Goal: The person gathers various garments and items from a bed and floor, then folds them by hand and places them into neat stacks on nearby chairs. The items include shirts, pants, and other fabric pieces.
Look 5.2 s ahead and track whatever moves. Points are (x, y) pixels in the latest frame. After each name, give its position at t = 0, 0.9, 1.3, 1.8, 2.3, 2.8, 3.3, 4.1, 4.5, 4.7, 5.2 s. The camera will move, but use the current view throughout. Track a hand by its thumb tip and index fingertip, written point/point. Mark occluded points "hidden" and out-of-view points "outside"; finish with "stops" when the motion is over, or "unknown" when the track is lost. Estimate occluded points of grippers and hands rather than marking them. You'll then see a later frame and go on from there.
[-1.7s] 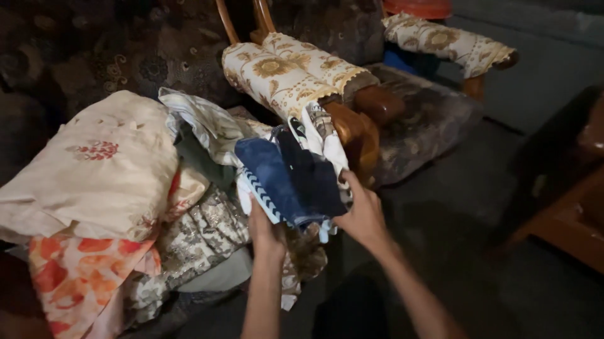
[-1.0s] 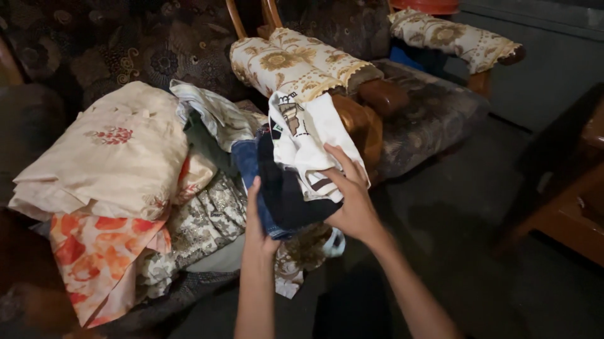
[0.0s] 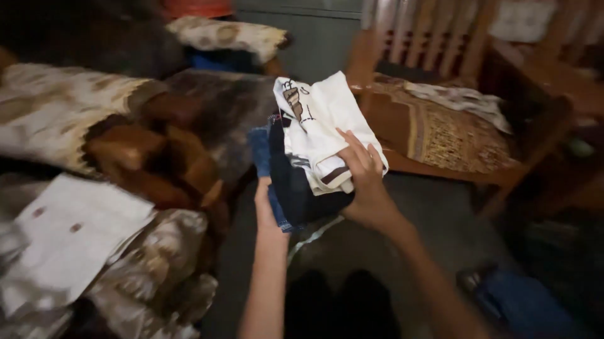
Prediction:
stack of folded white, black and denim clothes: (313, 153) (593, 273) outside outside outside outside hidden hidden hidden hidden hidden
bundle of striped, green and white shirts: (61, 240) (61, 240) (61, 240) (61, 240) (61, 240) (61, 240) (61, 240) (10, 267) (20, 256) (22, 246) (12, 237)
left hand: (271, 176)/(285, 168) (478, 263)/(506, 266) (574, 331)/outside (535, 299)/(505, 307) (455, 207)/(438, 209) (323, 169)/(325, 170) (185, 165)/(176, 159) (1, 260)/outside outside (9, 265)/outside (12, 263)/outside
right hand: (325, 195)/(334, 153) outside/(577, 295) outside outside (514, 235)/(530, 221) (372, 162)/(367, 157) (234, 172)/(229, 166) (151, 242)/(164, 226) (146, 246)/(161, 238) (131, 242)/(153, 234) (103, 221)/(110, 220)

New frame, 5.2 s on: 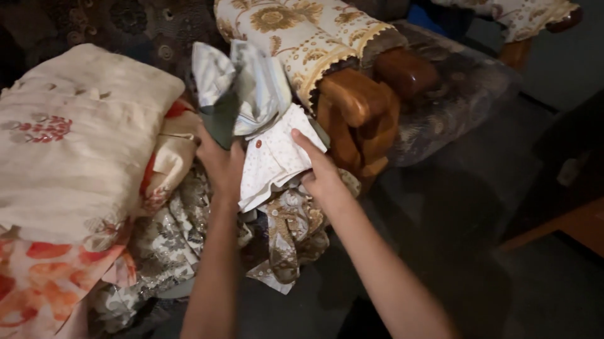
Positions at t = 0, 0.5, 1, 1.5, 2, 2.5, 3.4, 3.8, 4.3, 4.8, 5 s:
bundle of striped, green and white shirts: (255, 122) (259, 124) (259, 128) (281, 136) (292, 168) (325, 209) (404, 243) (504, 251) outside outside outside
left hand: (234, 136)/(211, 117) (248, 147)/(230, 124) (248, 138)/(212, 115) (267, 144)/(252, 122) (285, 182)/(258, 155) (337, 238)/(311, 204) (430, 274)/(397, 236) (519, 295)/(489, 246) outside outside outside
right hand: (295, 136)/(295, 136) (263, 149)/(266, 139) (262, 153)/(269, 149) (293, 165)/(290, 160) (312, 194)/(304, 188) (352, 235)/(341, 230) (431, 264)/(406, 230) (509, 276)/(506, 248) outside outside outside

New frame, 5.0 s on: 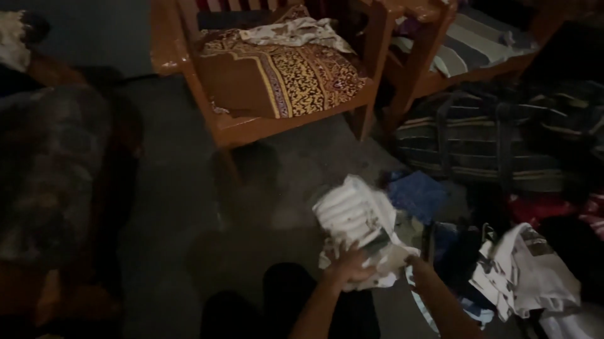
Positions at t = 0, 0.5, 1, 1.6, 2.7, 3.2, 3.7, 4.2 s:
bundle of striped, green and white shirts: (363, 231) outside stops
left hand: (376, 269)/(364, 248) (358, 242)/(354, 229) (216, 224)/(200, 214) outside unknown
right hand: (404, 253)/(404, 256) (379, 215)/(389, 211) (243, 197)/(243, 187) outside outside unknown

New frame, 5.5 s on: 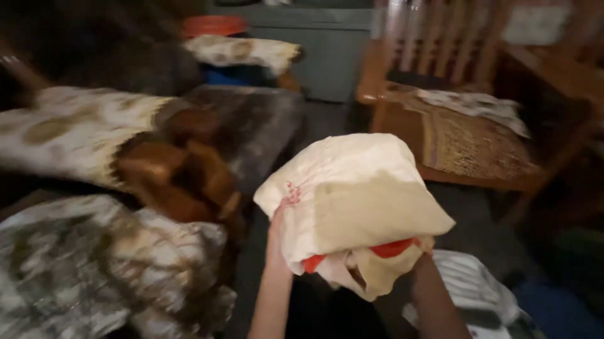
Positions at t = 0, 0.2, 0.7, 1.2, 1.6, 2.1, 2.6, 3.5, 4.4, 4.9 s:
cream embroidered garment with orange floral cloth: (351, 207) (396, 212) (528, 274) (502, 326) (540, 312) stops
grey-green floral patterned garment: (61, 278) (61, 278) (61, 278) (61, 278) (61, 278) (61, 278) (61, 278) (57, 336) (200, 261) (305, 221)
left hand: (285, 203)/(301, 196) (332, 197)/(345, 190) (449, 232)/(459, 232) (403, 238)/(400, 242) (313, 202)/(306, 197) (170, 255)/(165, 237) outside outside (144, 297)/(167, 280) (275, 226)/(283, 212)
right hand: (382, 243)/(391, 216) (454, 263)/(469, 241) (583, 326)/outside (534, 299)/(547, 296) (404, 207)/(395, 207) (268, 223)/(256, 227) (137, 280)/(134, 276) (79, 307)/(90, 294) (194, 260)/(189, 254) (351, 240)/(339, 232)

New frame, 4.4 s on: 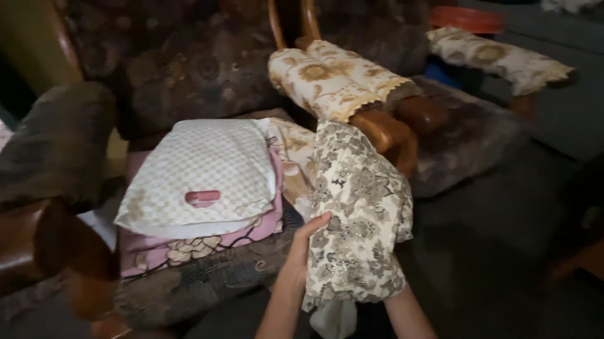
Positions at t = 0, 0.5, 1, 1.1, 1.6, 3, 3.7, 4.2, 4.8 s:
grey-green floral patterned garment: (357, 217) (489, 248) outside outside outside outside hidden hidden hidden
white checkered bag with pink cloth: (203, 179) (203, 179) (203, 179) (203, 179) (203, 179) (203, 179) (203, 179) (224, 191) (221, 203)
left hand: (326, 215)/(341, 214) (457, 232)/(467, 223) outside outside outside (511, 209)/(497, 198) (208, 184)/(159, 170) (206, 214)/(165, 221) (198, 236)/(163, 252)
right hand: (358, 213)/(353, 205) (529, 304)/(513, 284) outside outside outside (547, 226)/(533, 220) (294, 197)/(291, 194) (262, 202)/(261, 196) (267, 220)/(264, 205)

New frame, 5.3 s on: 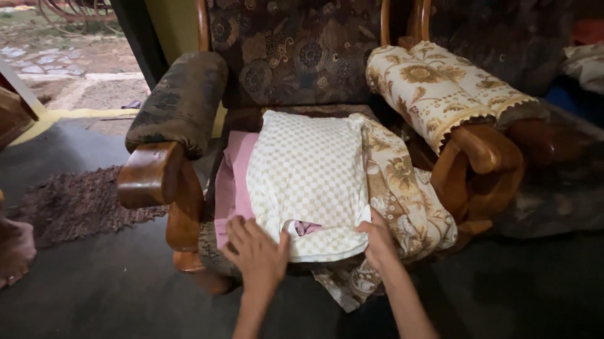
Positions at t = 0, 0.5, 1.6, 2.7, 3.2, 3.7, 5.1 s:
white checkered bag with pink cloth: (307, 184) (307, 169) (322, 207) (406, 274) (495, 338) outside outside
left hand: (284, 226)/(247, 218) (249, 146)/(229, 169) (266, 168)/(258, 191) (345, 248)/(370, 254) unknown
right hand: (357, 226)/(353, 203) (365, 146)/(341, 162) (410, 185)/(374, 196) (507, 305)/(473, 292) outside outside unknown

